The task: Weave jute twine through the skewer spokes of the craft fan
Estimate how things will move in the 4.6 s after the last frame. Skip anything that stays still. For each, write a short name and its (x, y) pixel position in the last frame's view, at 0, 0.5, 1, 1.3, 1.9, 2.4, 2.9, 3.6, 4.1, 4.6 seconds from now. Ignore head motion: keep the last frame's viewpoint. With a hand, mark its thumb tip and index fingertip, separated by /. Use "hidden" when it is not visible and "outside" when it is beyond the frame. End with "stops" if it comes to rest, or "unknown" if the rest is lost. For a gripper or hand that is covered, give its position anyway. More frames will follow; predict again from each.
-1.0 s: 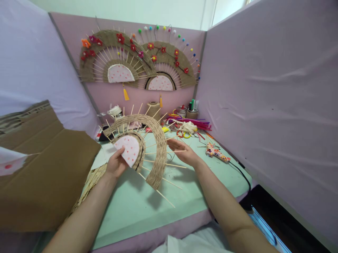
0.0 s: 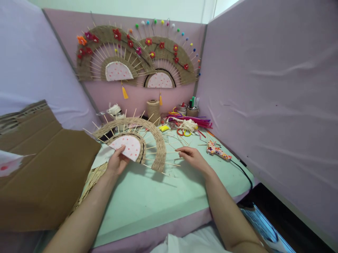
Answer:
woven craft fan with skewer spokes: (130, 137) (130, 136) (135, 137) (133, 136) (135, 115) (133, 106) (132, 110) (132, 112) (144, 117) (150, 146)
jute twine strand: (174, 145) (174, 147) (176, 152) (174, 153) (183, 143) (170, 138) (175, 142) (174, 141) (182, 141) hidden
left hand: (125, 147)/(125, 140) (124, 147)/(123, 139) (129, 147)/(128, 139) (126, 146)/(126, 138) (133, 124)/(130, 117) (129, 115)/(126, 108) (126, 119)/(127, 112) (127, 120)/(127, 113) (138, 123)/(139, 116) (140, 148)/(142, 143)
right hand: (179, 153)/(175, 151) (177, 156)/(175, 157) (172, 165)/(170, 166) (175, 163)/(170, 163) (188, 149)/(184, 146) (176, 141)/(173, 140) (177, 141)/(180, 147) (175, 144)/(176, 147) (180, 140)/(180, 145) (174, 159)/(172, 159)

